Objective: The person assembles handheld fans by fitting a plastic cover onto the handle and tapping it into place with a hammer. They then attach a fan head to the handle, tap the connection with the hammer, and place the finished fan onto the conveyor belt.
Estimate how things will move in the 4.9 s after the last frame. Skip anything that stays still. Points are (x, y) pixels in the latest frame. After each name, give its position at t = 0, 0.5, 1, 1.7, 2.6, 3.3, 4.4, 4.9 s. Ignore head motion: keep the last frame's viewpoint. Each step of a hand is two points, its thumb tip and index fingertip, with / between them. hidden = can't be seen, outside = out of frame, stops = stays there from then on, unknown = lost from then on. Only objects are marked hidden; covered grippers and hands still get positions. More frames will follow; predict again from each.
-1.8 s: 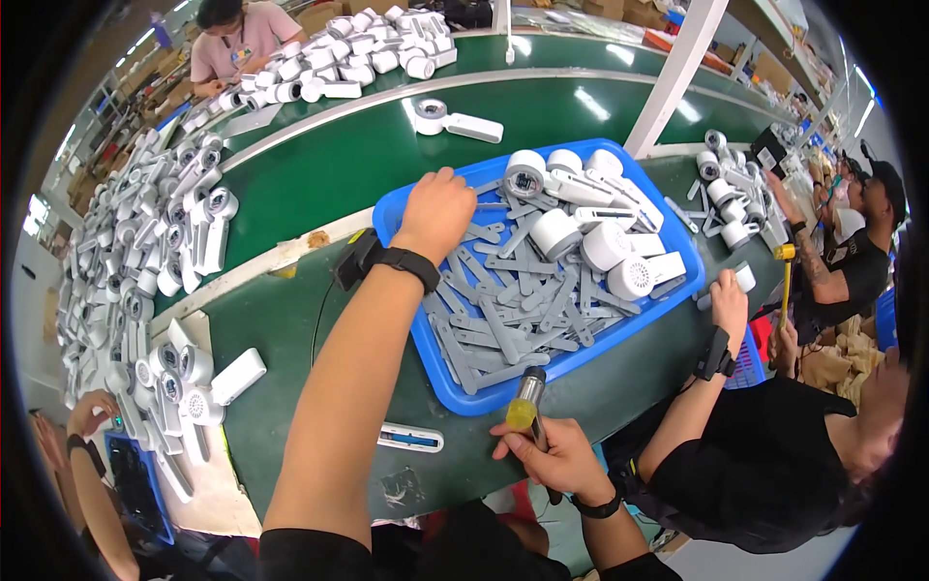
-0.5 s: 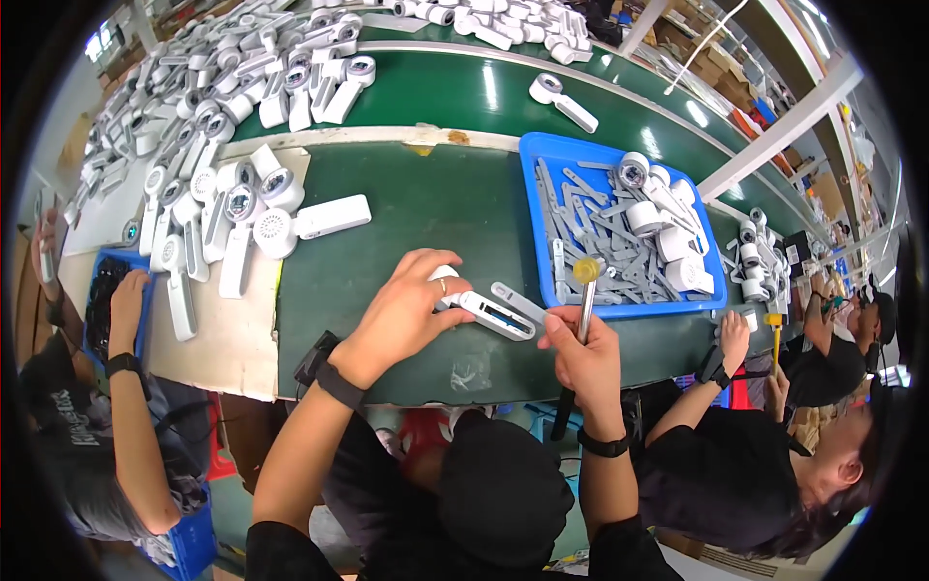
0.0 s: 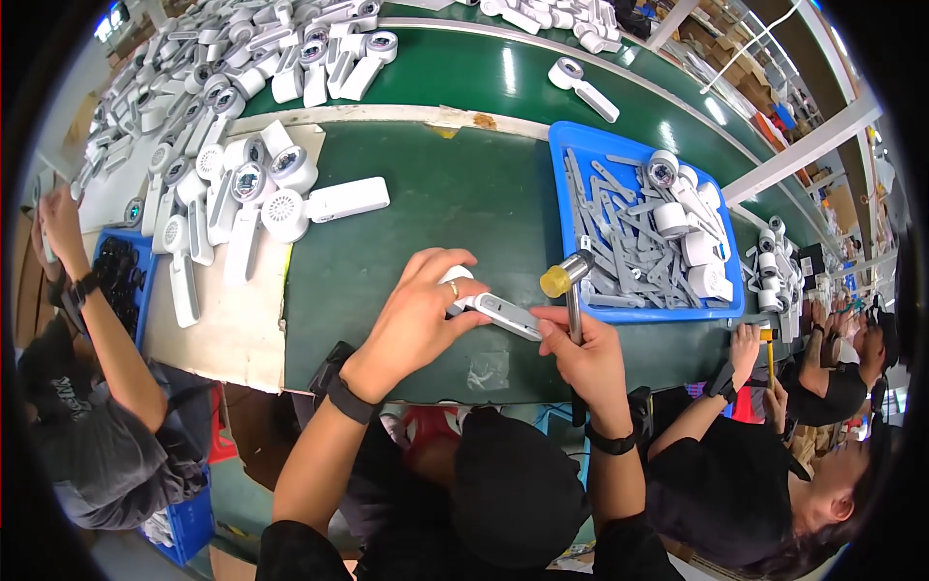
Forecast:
small mallet with yellow and black head: (573, 312) (565, 305) (553, 311) (509, 304) (518, 306) (522, 308) (652, 222) (616, 181)
white handheld fan: (485, 304) (483, 305) (482, 302) (433, 318) (436, 316) (430, 313) (423, 311) (423, 311)
gray plastic handle cover: (508, 314) (507, 316) (510, 320) (463, 327) (478, 327) (483, 319) hidden hidden
left hand: (480, 320)/(485, 292) (479, 324)/(485, 292) (487, 326)/(491, 300) (432, 336)/(434, 308) (454, 339)/(464, 319) (457, 331)/(468, 311) (290, 499)/(292, 504) (320, 496)/(321, 485)
right hand: (542, 324)/(534, 311) (537, 323)/(528, 315) (538, 329)/(530, 318) (490, 322)/(477, 322) (500, 320)/(490, 321) (503, 332)/(506, 316) (638, 247)/(636, 234) (612, 204)/(613, 206)

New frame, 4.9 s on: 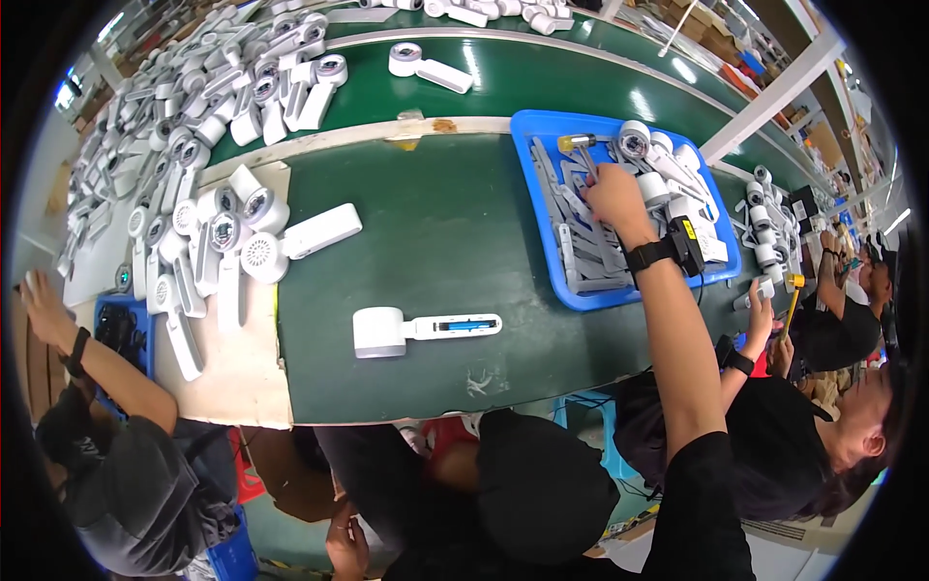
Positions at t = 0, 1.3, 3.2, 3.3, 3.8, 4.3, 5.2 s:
small mallet with yellow and black head: (588, 163) (609, 306) (507, 295) (505, 291) (501, 296) (493, 297) (541, 321)
gray plastic handle cover: hidden (469, 317) (457, 333) (457, 330) (450, 329) (458, 327) (468, 326)
left hand: (351, 519)/(351, 508) (443, 315)/(454, 288) (430, 348)/(421, 325) (429, 348)/(421, 325) (427, 346)/(417, 322) (437, 346)/(459, 325) (452, 341)/(461, 326)
right hand: (588, 187)/(589, 188) (559, 316)/(549, 295) (488, 319)/(483, 318) (488, 317)/(482, 319) (480, 314)/(474, 323) (475, 313)/(470, 324) (554, 348)/(552, 317)

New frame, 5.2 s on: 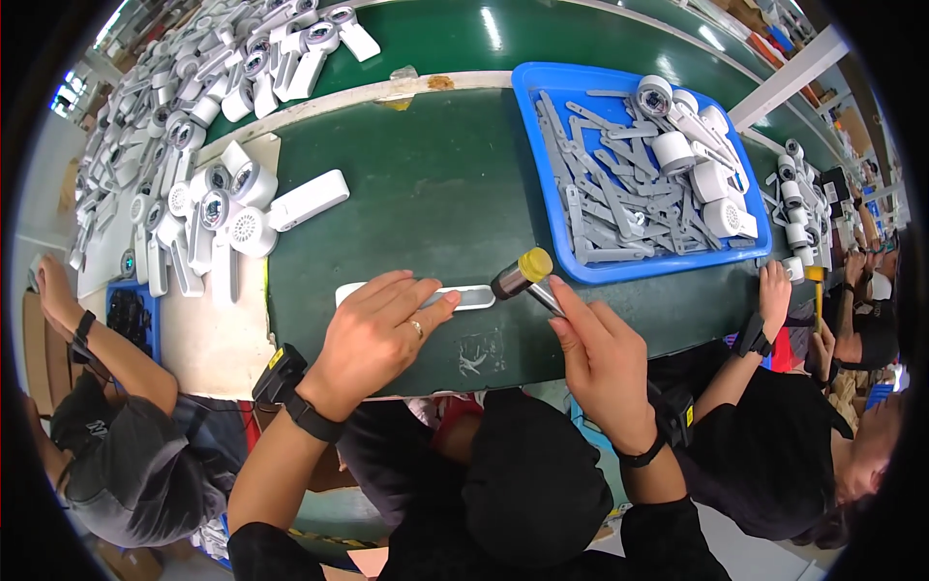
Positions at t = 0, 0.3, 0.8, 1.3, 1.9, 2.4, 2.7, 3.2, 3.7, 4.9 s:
small mallet with yellow and black head: (543, 293) (521, 299) (525, 297) (574, 293) (521, 248) (502, 260) (491, 278) (467, 282) (481, 278) (553, 296)
white handheld fan: (418, 298) (417, 298) (414, 299) (449, 259) (452, 252) (455, 251) (445, 256) (454, 257) (455, 260) (439, 212)
gray plastic handle cover: (460, 298) (460, 298) (459, 300) (433, 294) (438, 273) (438, 273) (428, 281) (426, 291) (431, 291) (416, 239)
right hand: (557, 326)/(555, 290) (546, 333)/(539, 293) (549, 330)/(545, 289) (591, 324)/(586, 293) (544, 286)/(532, 238) (534, 291)/(517, 252) (512, 308)/(495, 260) (506, 306)/(486, 271) (519, 304)/(497, 268) (573, 318)/(572, 301)

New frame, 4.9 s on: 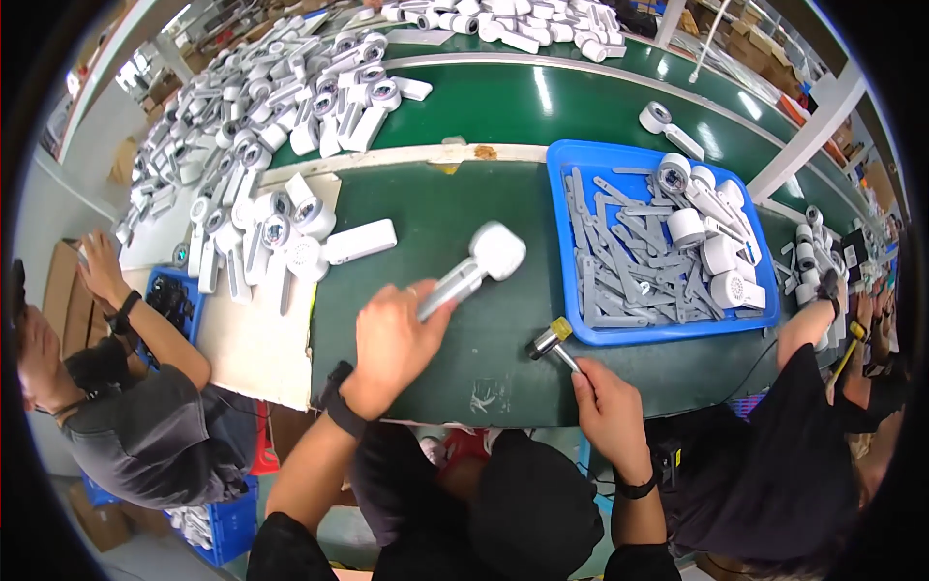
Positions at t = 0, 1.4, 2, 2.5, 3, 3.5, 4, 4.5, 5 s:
small mallet with yellow and black head: (563, 354) (565, 351) (599, 367) (570, 372) (561, 381) (564, 377) (548, 375) (559, 368) (661, 357)
white handheld fan: (473, 270) (398, 110) stops
white handheld fan: hidden (629, 181) (452, 349) stops
gray plastic handle cover: hidden hidden hidden hidden hidden hidden hidden (691, 259) (567, 304)
white handheld fan: hidden hidden hidden hidden (608, 228) (607, 199) (589, 198) stops
white handheld fan: hidden hidden hidden hidden (644, 229) (648, 224) (620, 205) stops
left hand: (445, 305)/(430, 290) (598, 201)/(599, 156) (412, 356)/(414, 294) (572, 215)/(572, 197) (585, 238)/(592, 234) (631, 249)/(669, 257) (669, 294)/(686, 300) (696, 247)/(700, 241) (551, 297)/(565, 272)
right hand: (578, 376)/(579, 361) (576, 376)/(576, 363) (586, 387)/(570, 381) (578, 398)/(563, 379) (574, 402)/(564, 382) (576, 402)/(571, 392) (567, 401)/(555, 383) (571, 396)/(558, 378) (631, 346)/(613, 320)

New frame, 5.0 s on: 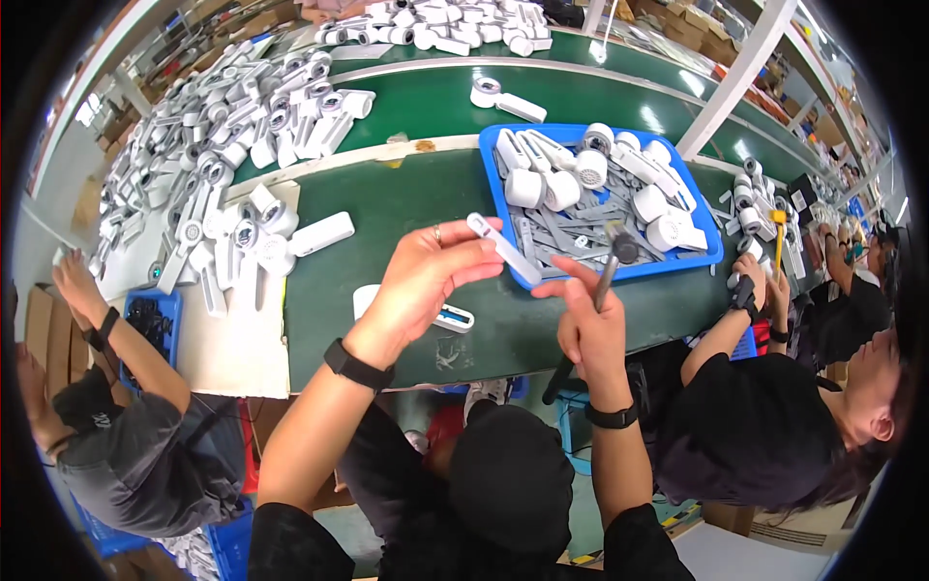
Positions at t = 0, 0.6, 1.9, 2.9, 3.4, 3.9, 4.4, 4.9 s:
small mallet with yellow and black head: (602, 288) (541, 293) (492, 293) (500, 291) (493, 290) (520, 280) (528, 293) (506, 294)
gray plastic handle cover: (504, 248) (478, 310) (451, 314) (452, 311) (457, 314) (454, 292) stops
left hand: (488, 242)/(499, 224) (428, 323)/(417, 291) (435, 328)/(424, 303) (428, 327)/(422, 293) (439, 324)/(455, 309) (441, 310)/(448, 299) stops
right hand: (572, 281)/(552, 264) (504, 309)/(505, 304) (479, 321)/(470, 314) (475, 305)/(468, 314) (473, 308)/(465, 313) (524, 312)/(520, 300) (539, 316)/(532, 307) (530, 312)/(526, 300)

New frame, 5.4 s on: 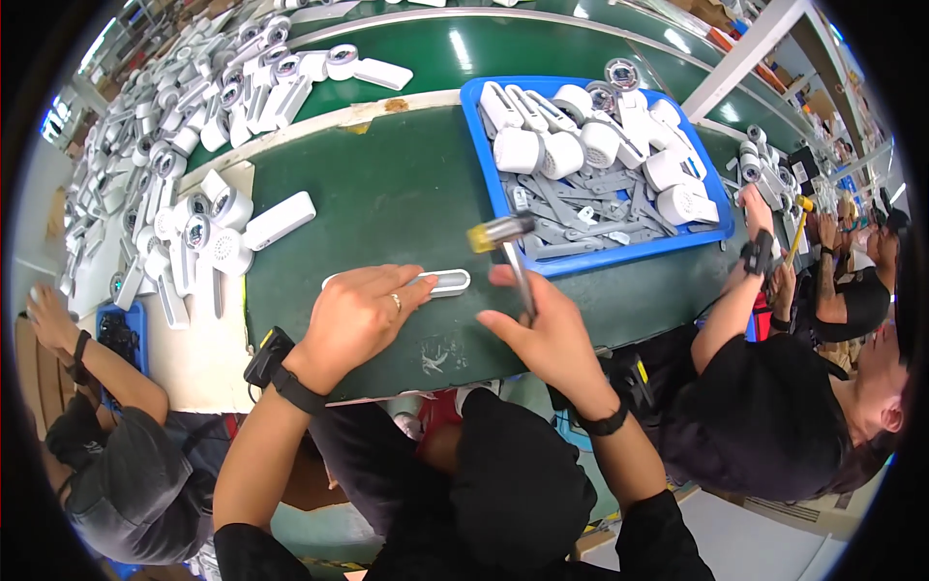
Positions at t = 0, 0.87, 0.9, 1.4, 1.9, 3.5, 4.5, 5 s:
small mallet with yellow and black head: (515, 266) (527, 273) (533, 272) (538, 275) (471, 270) (495, 264) (541, 282) (547, 285)
white handheld fan: (402, 285) (422, 255) (428, 249) (445, 249) (441, 253) (438, 249) (420, 242) (438, 236)
gray plastic handle cover: (438, 282) (440, 306) (436, 305) (426, 280) (424, 284) (433, 281) (408, 276) hidden
left hand: (422, 297)/(431, 283) (433, 295)/(444, 286) (436, 291)/(444, 285) (423, 322)/(413, 281) (421, 311)/(418, 290) (415, 307)/(405, 276) (413, 304)/(371, 257) (441, 264)/(445, 251)
right hand: (492, 314)/(502, 278) (511, 308)/(512, 293) (520, 307)/(518, 296) (557, 292)/(522, 297) (504, 306)/(469, 255) (523, 297)/(505, 247) (527, 308)/(521, 283) (528, 309)/(519, 287)

